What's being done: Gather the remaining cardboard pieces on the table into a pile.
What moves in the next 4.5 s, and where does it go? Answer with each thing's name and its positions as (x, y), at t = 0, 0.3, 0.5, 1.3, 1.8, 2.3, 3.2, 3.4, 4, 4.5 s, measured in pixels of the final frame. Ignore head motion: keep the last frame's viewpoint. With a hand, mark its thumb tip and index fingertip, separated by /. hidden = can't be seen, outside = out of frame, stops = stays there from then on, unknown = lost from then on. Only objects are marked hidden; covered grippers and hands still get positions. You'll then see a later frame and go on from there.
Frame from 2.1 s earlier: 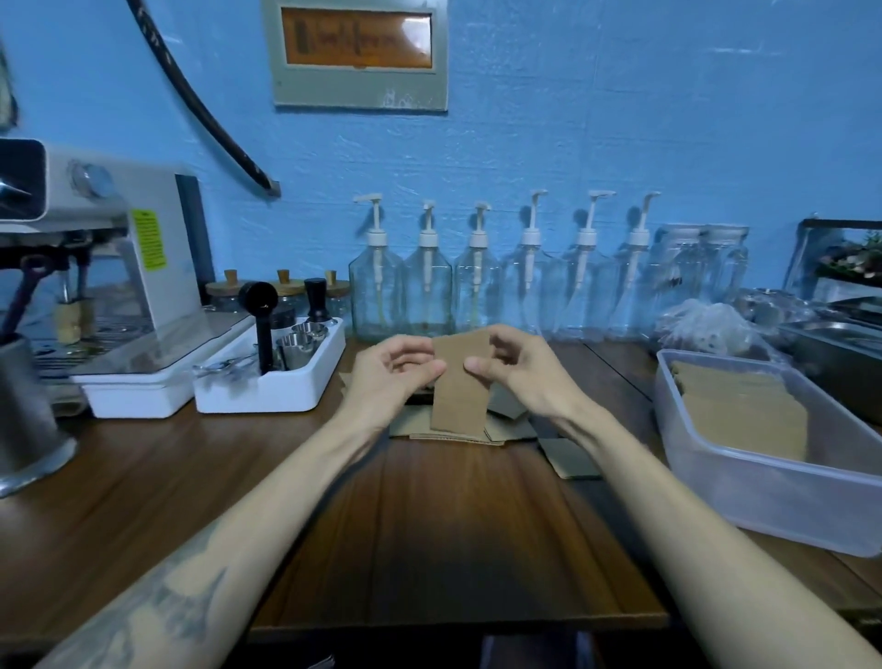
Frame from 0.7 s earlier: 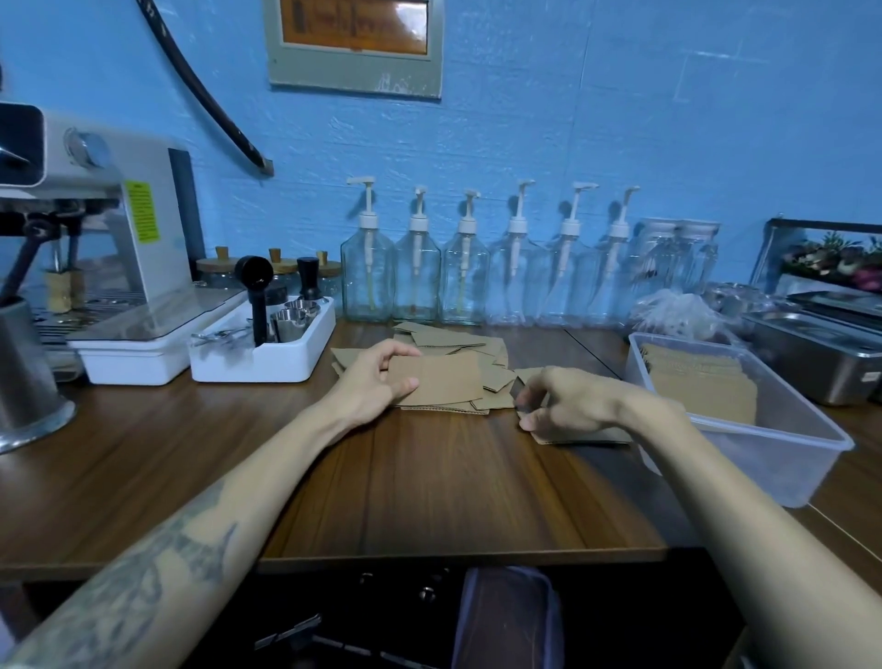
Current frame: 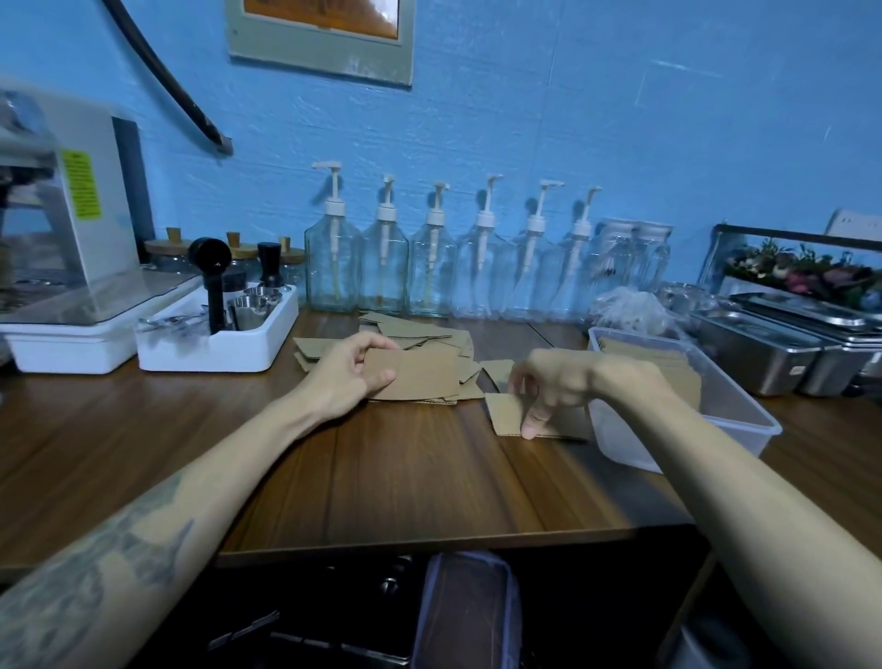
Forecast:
stack of brown cardboard sleeves: (412, 372) (403, 374) (396, 376) (402, 373) (396, 359) (392, 372) (367, 376) (397, 374) (395, 369) (430, 363)
brown cardboard sleeve: (537, 418) (490, 388) (445, 358) (410, 375) hidden hidden hidden hidden hidden hidden
brown cardboard sleeve: (500, 372) (500, 372) (500, 372) hidden hidden (506, 363) (414, 362) (402, 362) hidden hidden
left hand: (392, 373)/(396, 352) (390, 374)/(393, 353) (389, 378)/(393, 352) (397, 376)/(398, 353) (382, 350)/(385, 330) (376, 365)/(377, 346) (374, 347)/(383, 352) (386, 369)/(386, 351) (385, 362)/(382, 345) (368, 328)/(370, 319)
right hand: (518, 441)/(524, 400) (474, 377)/(469, 364) (442, 337)/(437, 320) (422, 378)/(445, 337) (476, 348)/(492, 346) (484, 376)/(525, 361) (424, 363)/(458, 362) (417, 367)/(451, 375) (417, 361)/(410, 344) (452, 358)/(445, 341)

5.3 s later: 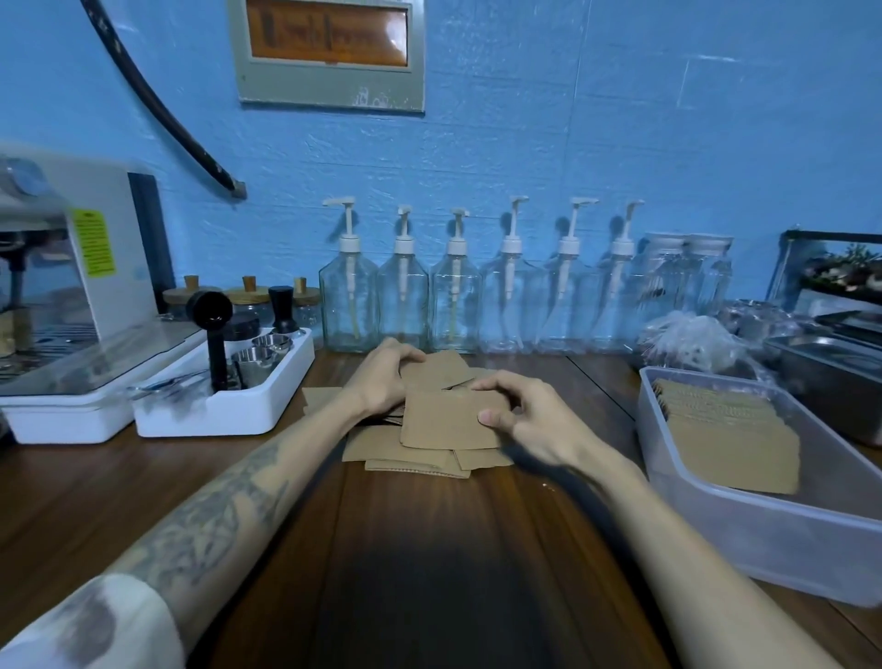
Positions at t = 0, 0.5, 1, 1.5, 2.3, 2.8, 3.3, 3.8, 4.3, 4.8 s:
stack of brown cardboard sleeves: (455, 419) (442, 422) (440, 425) (445, 418) (460, 416) (459, 416) (458, 416) (443, 420) (450, 420) (494, 399)
brown cardboard sleeve: (437, 372) (425, 382) (440, 420) hidden hidden hidden hidden hidden hidden hidden
brown cardboard sleeve: hidden hidden hidden hidden (396, 386) (408, 379) (403, 369) (441, 418) hidden hidden
left hand: (428, 391)/(422, 358) (399, 389)/(409, 368) (421, 422)/(425, 398) (402, 392)/(407, 376) (394, 381)/(377, 364) (398, 402)/(382, 364) (362, 381)/(362, 357) (426, 416)/(414, 354) (433, 422)/(422, 366) (408, 366)/(414, 361)
right hand: (479, 411)/(470, 389) (472, 418)/(476, 358) (468, 417)/(467, 379) (470, 418)/(464, 393) (481, 416)/(474, 388) (479, 416)/(472, 388) (486, 419)/(469, 386) (487, 414)/(463, 376) (467, 419)/(453, 385) (521, 404)/(510, 377)

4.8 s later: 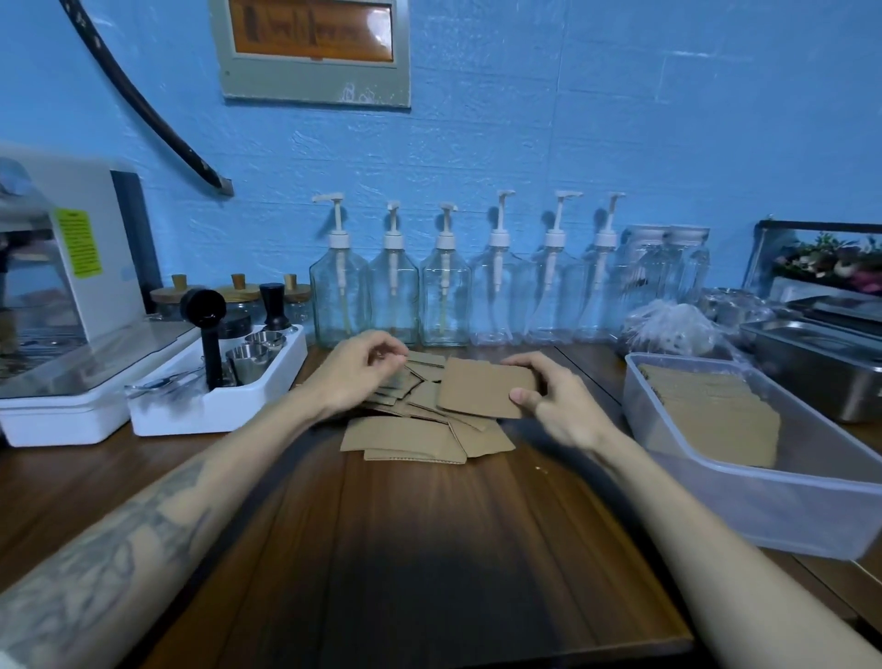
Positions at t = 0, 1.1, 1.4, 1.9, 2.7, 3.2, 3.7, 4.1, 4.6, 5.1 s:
stack of brown cardboard sleeves: (487, 389) (485, 394) (487, 393) (472, 403) (462, 408) (479, 400) (495, 390) (494, 391) (483, 388) (452, 403)
brown cardboard sleeve: (426, 359) (425, 347) (411, 306) (463, 404) hidden hidden hidden hidden hidden hidden
brown cardboard sleeve: hidden hidden hidden hidden hidden (428, 367) (427, 365) (411, 352) (386, 346) (449, 402)
left hand: (402, 359)/(408, 354) (426, 355)/(420, 336) (401, 295)/(395, 283) (441, 391)/(425, 377) (457, 406)/(446, 354) (422, 344)/(417, 336) (447, 379)/(421, 349) (423, 364)/(403, 325) (358, 344)/(352, 325) (436, 407)/(414, 346)
right hand: (513, 392)/(502, 366) (514, 394)/(503, 368) (515, 394)/(503, 369) (508, 408)/(484, 371) (478, 411)/(466, 370) (506, 403)/(495, 370) (522, 395)/(513, 363) (520, 395)/(510, 365) (508, 395)/(500, 362) (496, 426)/(463, 369)

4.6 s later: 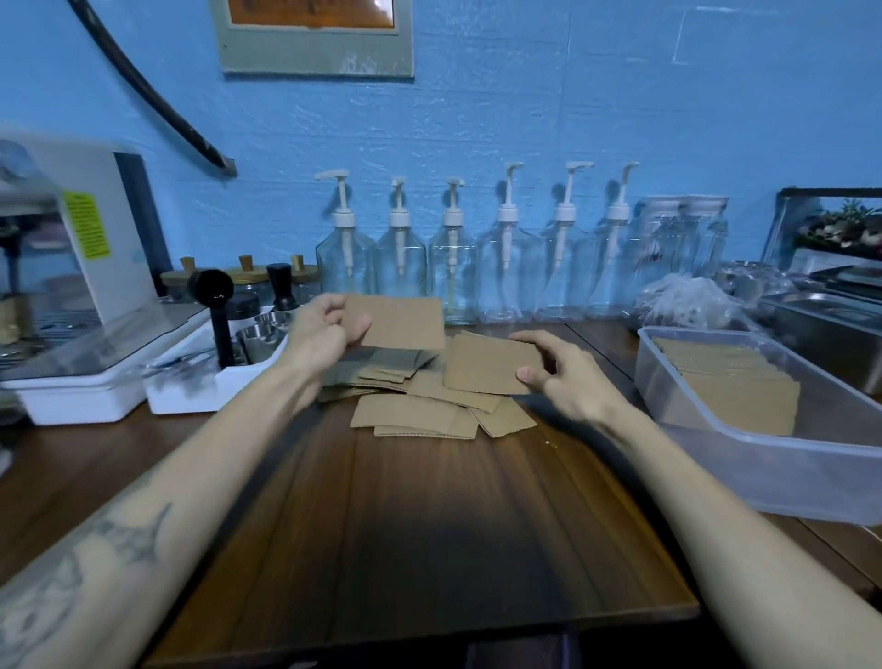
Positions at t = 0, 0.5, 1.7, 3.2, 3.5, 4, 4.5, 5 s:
stack of brown cardboard sleeves: (492, 364) (461, 379) (474, 377) (465, 378) (472, 388) (455, 388) (449, 387) (487, 376)
brown cardboard sleeve: (394, 323) (458, 378) hidden hidden hidden hidden hidden hidden
brown cardboard sleeve: (393, 361) hidden (400, 357) (375, 343) (439, 375) (453, 385) hidden hidden
left hand: (366, 322)/(359, 302) (445, 383)/(422, 322) (404, 338)/(372, 324) (379, 318)/(360, 290) (445, 371)/(449, 343) (457, 390)/(448, 340) (449, 377)/(440, 342) (413, 359)/(384, 337)
right hand: (518, 371)/(509, 338) (506, 401)/(472, 345) (497, 381)/(489, 345) (487, 384)/(478, 344) (484, 388)/(468, 347) (461, 395)/(454, 347) (466, 388)/(457, 354) (513, 376)/(503, 346)

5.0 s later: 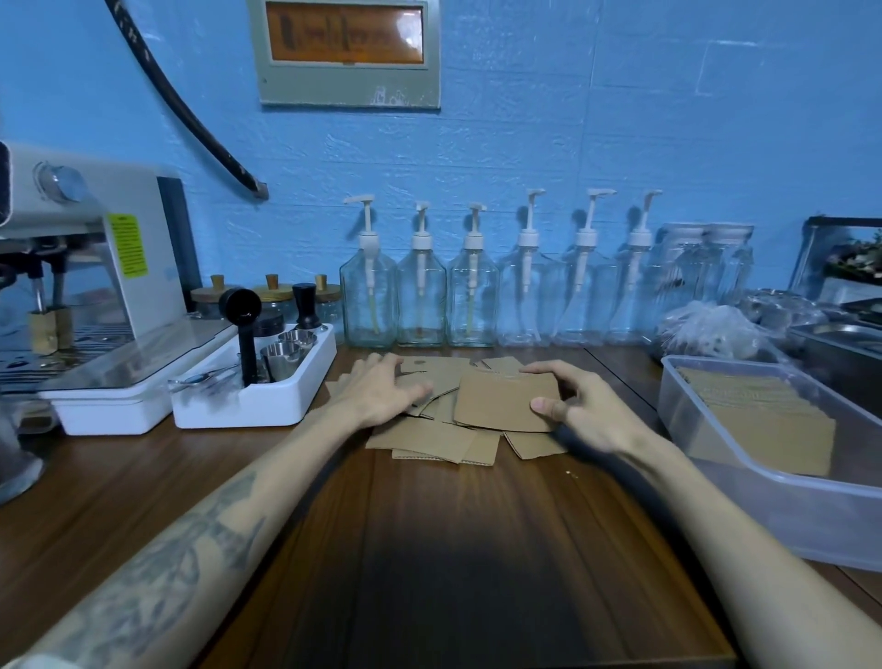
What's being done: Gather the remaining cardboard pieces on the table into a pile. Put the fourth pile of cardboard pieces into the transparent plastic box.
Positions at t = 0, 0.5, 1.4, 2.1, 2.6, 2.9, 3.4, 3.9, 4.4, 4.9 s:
stack of brown cardboard sleeves: (506, 401) (498, 402) (486, 417) (463, 416) (464, 412) (460, 417) (458, 416) (461, 417) (497, 392) (747, 371)
brown cardboard sleeve: (430, 379) (426, 378) (442, 402) (460, 413) hidden hidden hidden hidden hidden hidden
left hand: (431, 381)/(402, 358) (421, 394)/(403, 356) (449, 393)/(455, 366) (468, 422)/(457, 373) (462, 413)/(454, 367) (457, 412)/(452, 372) (448, 411)/(423, 350) (438, 410)/(408, 352) (456, 394)/(427, 333) (648, 401)/(638, 378)
right hand: (533, 402)/(522, 371) (522, 402)/(513, 372) (498, 410)/(486, 375) (474, 416)/(469, 357) (480, 410)/(470, 373) (479, 414)/(465, 376) (484, 413)/(467, 369) (453, 406)/(454, 385) (496, 376)/(497, 364) (753, 357)/(748, 345)

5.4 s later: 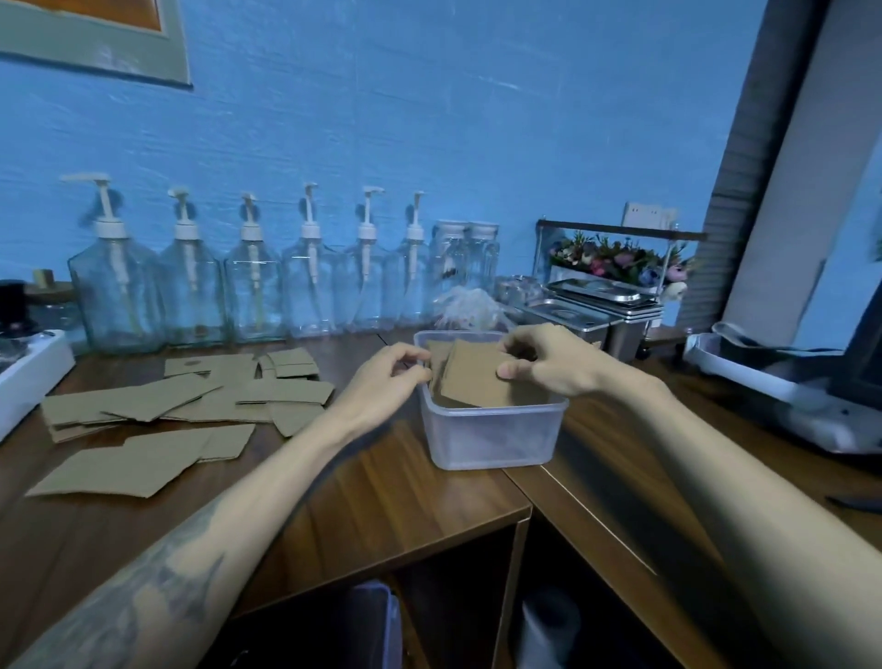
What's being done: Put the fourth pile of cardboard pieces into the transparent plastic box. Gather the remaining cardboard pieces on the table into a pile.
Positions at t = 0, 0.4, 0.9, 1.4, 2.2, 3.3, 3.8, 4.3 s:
stack of brown cardboard sleeves: (489, 375) (468, 378) (467, 384) (474, 390) stops
brown cardboard sleeve: (117, 470) (117, 470) (117, 470) (117, 470) (81, 471) (47, 407) (168, 390) (159, 398)
brown cardboard sleeve: (200, 443) (200, 443) (200, 443) (200, 443) (200, 443) (200, 443) (171, 451) (163, 450)
left hand: (425, 369)/(433, 357) (428, 371)/(436, 359) (428, 364)/(430, 355) (326, 369)/(323, 346) (120, 472)/(131, 444) (102, 378)/(108, 375) (146, 446)/(133, 428) (143, 471)/(126, 429)
right hand: (496, 369)/(496, 359) (470, 389)/(464, 361) (475, 394)/(473, 362) (372, 349)/(372, 322) (167, 445)/(178, 422) (138, 414)/(136, 392) (239, 388)/(233, 370) (241, 402)/(224, 378)

